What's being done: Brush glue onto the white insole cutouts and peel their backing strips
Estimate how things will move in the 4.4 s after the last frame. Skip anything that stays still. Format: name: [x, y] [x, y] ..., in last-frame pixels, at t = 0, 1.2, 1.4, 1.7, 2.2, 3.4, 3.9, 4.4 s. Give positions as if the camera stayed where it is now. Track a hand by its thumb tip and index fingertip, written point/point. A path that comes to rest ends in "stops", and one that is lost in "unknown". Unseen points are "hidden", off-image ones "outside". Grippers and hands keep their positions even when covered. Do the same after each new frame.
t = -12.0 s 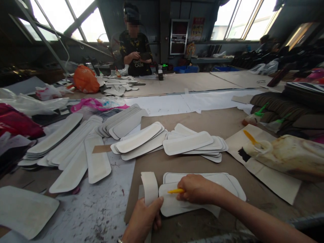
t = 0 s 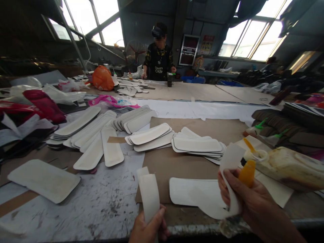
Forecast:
yellow-handled glue brush: [245, 184] [187, 183] [192, 186] [235, 191] [228, 189] [226, 190] [226, 191] [249, 195]
bunch of white strips: [150, 197] [165, 175] [166, 175] [165, 174] [169, 176] hidden hidden [168, 176]
thin white strip: [229, 192] [201, 197] [201, 196] [201, 194] [195, 195] [196, 195] [194, 195] [203, 194]
left hand: [167, 206]/[165, 212] [177, 186]/[170, 198] [175, 187]/[171, 195] [174, 188]/[168, 198] [179, 189]/[170, 204] unknown
right hand: [224, 174]/[225, 183] [185, 189]/[187, 190] [194, 195]/[195, 194] [230, 193]/[231, 198] [226, 191]/[227, 192] [223, 191]/[224, 192] [225, 191]/[227, 192] [240, 189]/[244, 202]

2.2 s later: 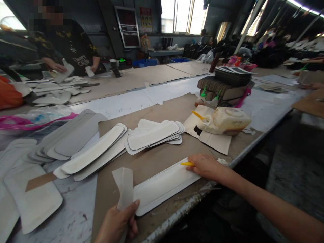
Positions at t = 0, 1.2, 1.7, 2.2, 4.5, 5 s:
yellow-handled glue brush: [190, 164] [189, 165] [189, 166] [203, 161] [203, 162] [202, 165]
white insole cutout: [165, 186] [165, 186] [165, 186] [167, 185] [157, 180] [151, 187]
right hand: [188, 167]/[190, 166] [186, 168]/[188, 167] [187, 167]/[191, 166] [196, 160]/[202, 169] [188, 159]/[185, 169] [185, 162]/[186, 171]

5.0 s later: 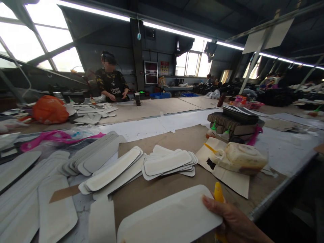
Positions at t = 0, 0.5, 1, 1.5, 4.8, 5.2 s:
yellow-handled glue brush: [219, 201] [210, 203] [193, 195] [179, 226] outside [189, 236]
bunch of white strips: hidden [121, 222] [144, 216] [148, 219] [134, 236] [136, 235]
white insole cutout: [170, 217] [171, 233] [168, 237] outside [167, 164] [167, 164]
right hand: [202, 195]/[202, 207] [188, 215]/[194, 226] [179, 208]/[182, 208] [162, 216]/[157, 208] [184, 233]/[183, 242] [185, 227]/[187, 236]

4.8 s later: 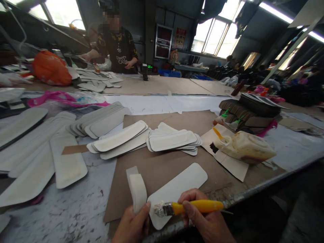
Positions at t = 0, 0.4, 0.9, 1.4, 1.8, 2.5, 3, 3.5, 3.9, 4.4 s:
yellow-handled glue brush: [188, 207] [188, 201] [194, 209] [190, 223] [211, 178] [163, 195] [165, 198] [198, 178] [172, 191] [173, 187]
bunch of white strips: [138, 192] [139, 192] [138, 193] [137, 194] [137, 193] hidden hidden [115, 213] [112, 208] [111, 209]
thin white strip: hidden hidden hidden hidden hidden hidden [148, 192] [191, 196] [165, 208] [174, 206]
right hand: [185, 198]/[182, 204] [186, 193]/[185, 200] [193, 207]/[189, 210] [184, 218]/[181, 225] [207, 176]/[205, 176] [147, 202]/[151, 206] [148, 193]/[155, 202] [178, 177]/[187, 186] [156, 201]/[170, 202] [162, 198]/[174, 199]

